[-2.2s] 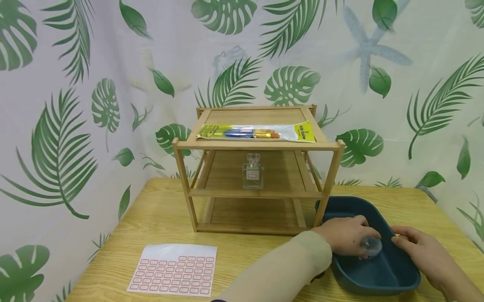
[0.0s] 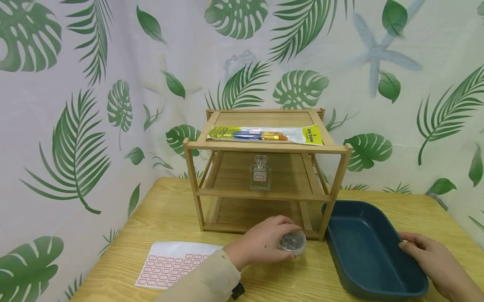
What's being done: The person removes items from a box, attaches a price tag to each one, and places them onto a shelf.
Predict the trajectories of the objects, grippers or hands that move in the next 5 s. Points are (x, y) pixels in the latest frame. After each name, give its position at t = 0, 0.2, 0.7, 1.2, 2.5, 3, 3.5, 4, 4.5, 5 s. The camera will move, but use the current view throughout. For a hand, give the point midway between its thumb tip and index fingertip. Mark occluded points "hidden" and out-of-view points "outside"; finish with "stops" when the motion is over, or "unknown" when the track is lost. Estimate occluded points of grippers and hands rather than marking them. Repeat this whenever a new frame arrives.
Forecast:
small clear round container of metal pins: (292, 243) (286, 250) (282, 257) stops
left hand: (302, 235) (297, 241) (291, 247) (290, 247) (250, 227) (214, 231) (188, 234) (180, 243) (182, 248) (183, 246)
right hand: (393, 229) (393, 229) (393, 228) (393, 228) (316, 224) (267, 234) (232, 243) (221, 249) (221, 251) (222, 253)

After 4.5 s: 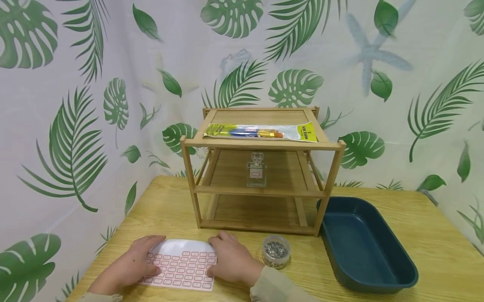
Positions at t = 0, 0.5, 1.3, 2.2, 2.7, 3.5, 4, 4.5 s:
sheet of red-bordered price stickers: (178, 264) (179, 266) (190, 261) (240, 254) (263, 263) (264, 269) (261, 272) (266, 272)
left hand: (179, 245) (180, 243) (192, 239) (242, 228) (266, 232) (282, 238) (282, 242) (281, 243)
right hand: (218, 248) (219, 250) (227, 246) (271, 235) (290, 228) (282, 247) (283, 251) (283, 255)

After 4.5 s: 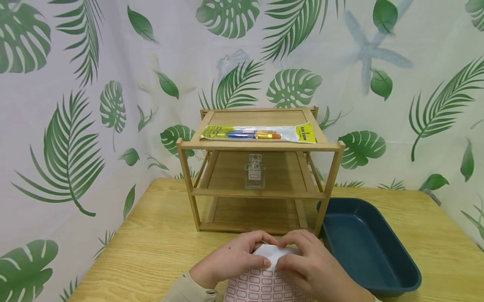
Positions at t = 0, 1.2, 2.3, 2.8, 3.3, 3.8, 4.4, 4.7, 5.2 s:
sheet of red-bordered price stickers: (265, 277) (265, 284) (266, 284) (257, 284) (218, 272) (185, 265) (178, 265) stops
single small price sticker: hidden hidden hidden (289, 250) (292, 246) (291, 247) (292, 251) (293, 253) (285, 267)
left hand: (280, 245) (285, 255) (281, 258) (267, 254) (225, 242) (201, 237) (196, 236) (203, 230) (228, 227)
right hand: (283, 259) (281, 260) (287, 251) (292, 240) (296, 237) (297, 235) (299, 240) (298, 243) (290, 255)

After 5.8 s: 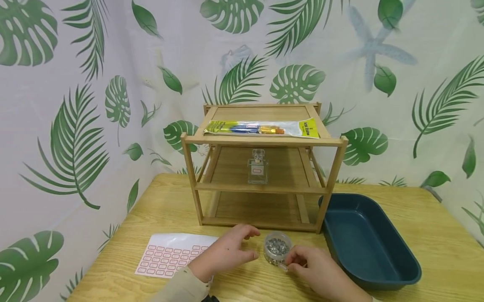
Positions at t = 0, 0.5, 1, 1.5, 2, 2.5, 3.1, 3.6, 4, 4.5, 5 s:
left hand: (266, 236) (280, 240) (284, 240) (284, 240) (281, 239) (281, 242) (281, 242) (279, 238) (258, 212) (218, 180) (202, 163)
right hand: (289, 256) (286, 258) (285, 257) (286, 256) (281, 241) stops

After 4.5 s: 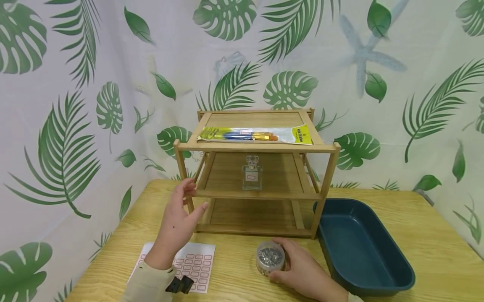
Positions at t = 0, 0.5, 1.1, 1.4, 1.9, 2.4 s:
small clear round container of metal pins: (270, 259) (270, 258) (267, 253) (259, 233) (253, 212) (252, 210)
left hand: (212, 187) (196, 170) stops

